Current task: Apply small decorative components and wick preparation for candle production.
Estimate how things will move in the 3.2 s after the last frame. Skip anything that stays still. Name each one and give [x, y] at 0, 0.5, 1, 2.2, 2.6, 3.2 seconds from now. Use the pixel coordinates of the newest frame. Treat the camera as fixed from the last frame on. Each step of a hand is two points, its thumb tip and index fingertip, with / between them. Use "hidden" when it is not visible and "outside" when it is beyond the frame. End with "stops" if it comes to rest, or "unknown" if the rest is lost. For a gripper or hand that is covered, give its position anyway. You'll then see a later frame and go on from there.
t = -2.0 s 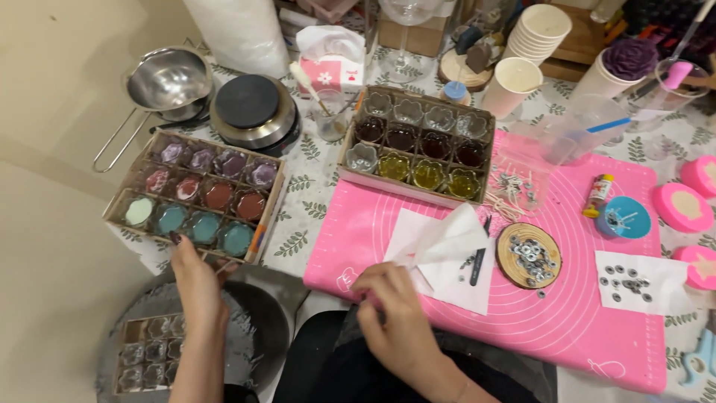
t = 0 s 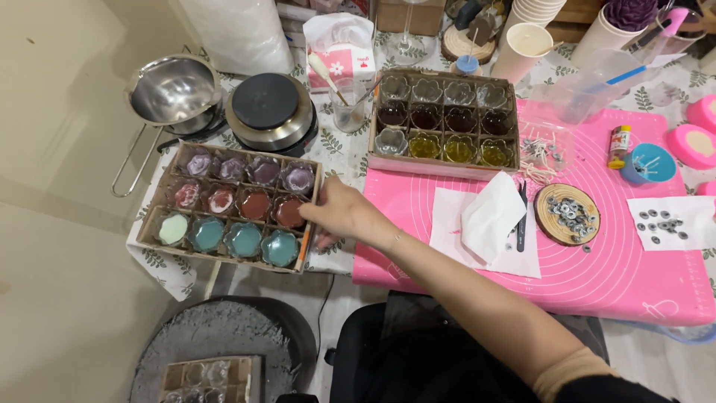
cardboard tray of colored candles: [232, 206] [227, 209] [218, 212] [218, 232] [273, 229] [333, 229]
cardboard tray of empty glass cups: [210, 383] [166, 393] [140, 400] hidden [117, 359] [203, 252]
right hand: [303, 209]/[322, 208] [300, 261]/[320, 216] [283, 258]/[306, 223] [293, 241]/[292, 238] [376, 253]/[369, 246] [448, 259]/[422, 251]

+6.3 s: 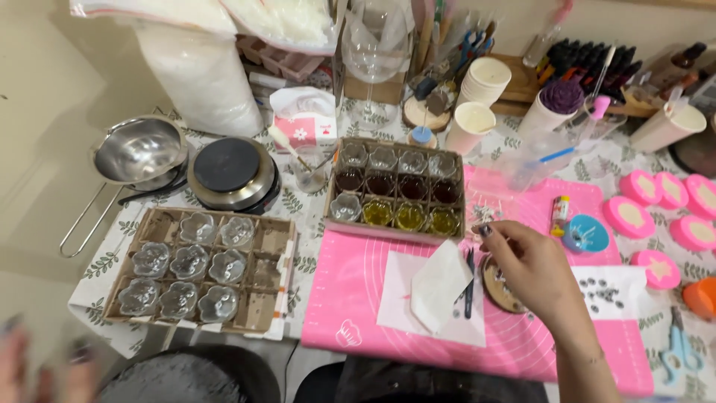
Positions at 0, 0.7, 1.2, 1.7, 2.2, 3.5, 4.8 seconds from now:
red silicone cupcake mold: hidden hidden outside outside outside [480, 263] [445, 274]
cream wax disc: hidden hidden outside outside outside [479, 260] [445, 273]
right hand: [490, 235]/[487, 231] [562, 237]/[544, 232] [583, 273]/[572, 259] [652, 316]/[645, 303] outside [495, 259]/[464, 249] [448, 254]/[425, 246]

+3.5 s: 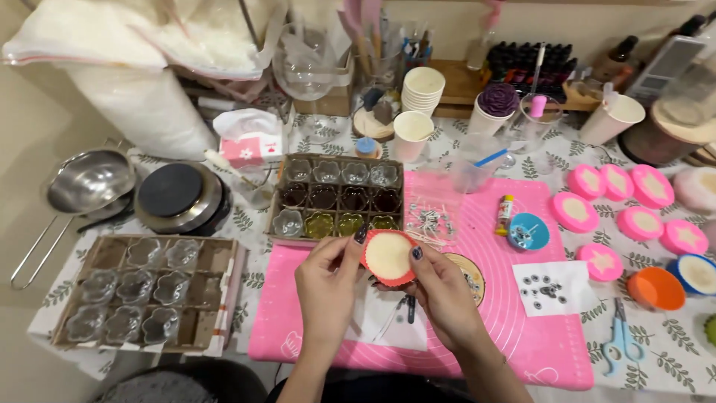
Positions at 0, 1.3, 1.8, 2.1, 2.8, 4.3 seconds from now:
steel melting pot with wire handle: [91, 184] [91, 184] [91, 184] [91, 184] [91, 184] [129, 185]
red silicone cupcake mold: [389, 257] [354, 273] [360, 277] [364, 278] [332, 275] [192, 204]
cream wax disc: [388, 255] [355, 272] [360, 276] [364, 278] [331, 273] [168, 211]
left hand: [357, 240]/[359, 240] [339, 255]/[339, 247] [336, 257]/[339, 260] [336, 258]/[344, 264] [245, 262]/[241, 243] [96, 260]/[67, 245]
right hand: [416, 252]/[392, 247] [372, 254]/[354, 250] [383, 252]/[361, 253] [388, 256]/[367, 259] [357, 252]/[336, 248] [236, 180]/[236, 197]

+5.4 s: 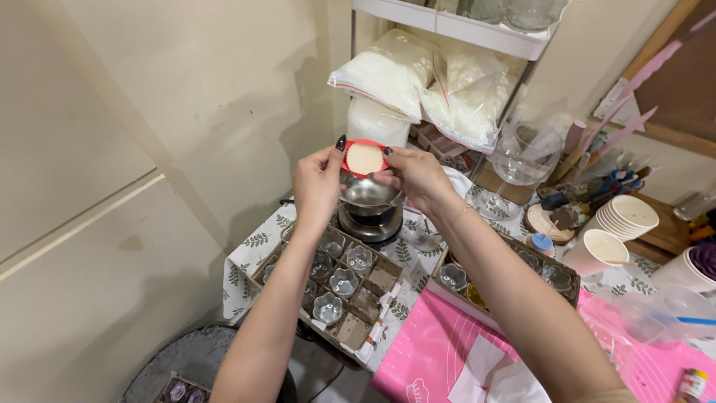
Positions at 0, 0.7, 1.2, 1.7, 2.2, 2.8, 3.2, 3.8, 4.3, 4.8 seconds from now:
red silicone cupcake mold: [365, 159] [371, 150] [354, 198] [352, 216] [344, 220] [334, 221] [334, 221] [328, 221] [333, 211] [312, 205]
cream wax disc: [365, 159] [369, 296] [369, 296] [369, 296] [364, 288] [368, 287] [374, 262] [386, 213] [405, 173] [363, 184]
left hand: [338, 148]/[345, 148] [354, 144]/[353, 139] [335, 182]/[336, 175] [331, 200]/[332, 190] [323, 206]/[326, 197] [317, 207]/[320, 202] [317, 206]/[323, 203] [313, 206]/[320, 202] [317, 198]/[321, 193] [296, 189]/[296, 185]
right hand: [389, 155]/[379, 153] [391, 154]/[387, 152] [393, 238]/[391, 231] [393, 292]/[381, 277] [375, 288]/[375, 272] [387, 296]/[378, 272] [388, 302]/[381, 278] [405, 234]/[391, 199] [441, 162]/[400, 169] [372, 197]/[369, 176]

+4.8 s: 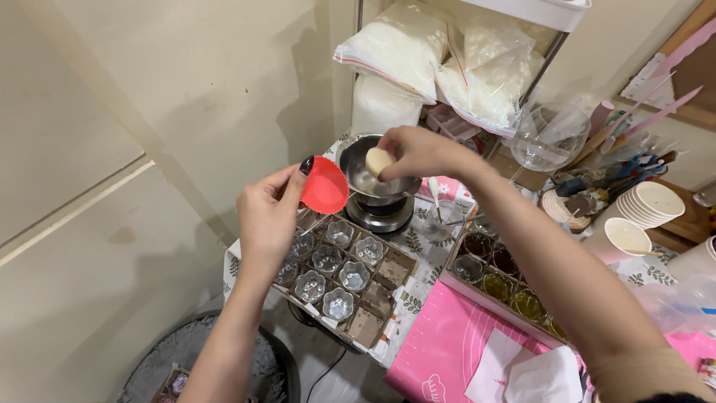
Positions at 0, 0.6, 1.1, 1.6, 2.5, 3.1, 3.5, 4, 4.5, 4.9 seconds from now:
red silicone cupcake mold: [322, 186] [333, 240] [352, 242] [423, 269] [525, 260] hidden hidden hidden hidden hidden
cream wax disc: [379, 162] [388, 191] stops
left hand: [304, 168]/[304, 163] [332, 215]/[332, 220] [353, 224]/[358, 232] [402, 246]/[396, 238] [325, 275]/[299, 225] [293, 239]/[260, 211] [333, 234]/[300, 194] [346, 229]/[328, 204] [351, 230]/[337, 204] [350, 221]/[341, 201]
right hand: [386, 176]/[381, 152] [406, 158]/[403, 138] [458, 178]/[448, 167] [463, 261]/[445, 238] [556, 255]/[551, 253] [458, 249]/[425, 251] [425, 207]/[402, 229] [431, 221]/[414, 241] stops

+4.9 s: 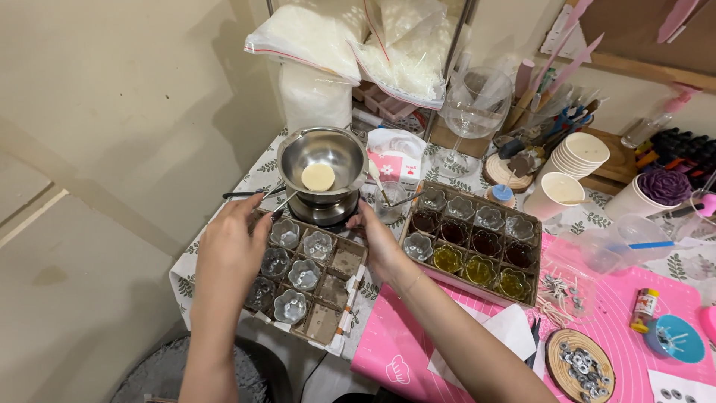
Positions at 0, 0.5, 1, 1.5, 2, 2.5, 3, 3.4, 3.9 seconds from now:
left hand: [268, 217]/[257, 198] [266, 218]/[256, 196] [269, 220]/[246, 184] [272, 218]/[247, 184] [266, 220]/[251, 192] [341, 253]/[289, 215] [358, 307]/[327, 252] [346, 316]/[311, 258] [352, 316]/[341, 283]
right hand: [363, 203]/[352, 226] [364, 206]/[353, 230] [362, 205]/[353, 228] [363, 206]/[353, 228] [379, 210]/[361, 229] [386, 211]/[367, 231] [384, 211]/[365, 234] [380, 216]/[360, 234] [364, 280]/[362, 275]

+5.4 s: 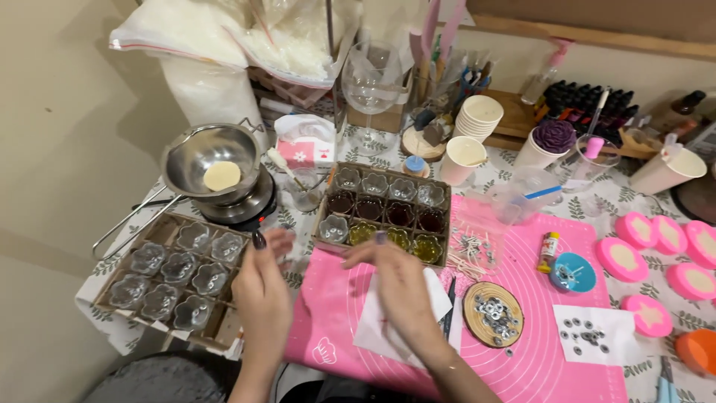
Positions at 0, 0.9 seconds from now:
left hand: [264, 243]/[282, 231] [293, 233]/[273, 227]
right hand: [370, 249]/[348, 259] [441, 248]/[434, 231]

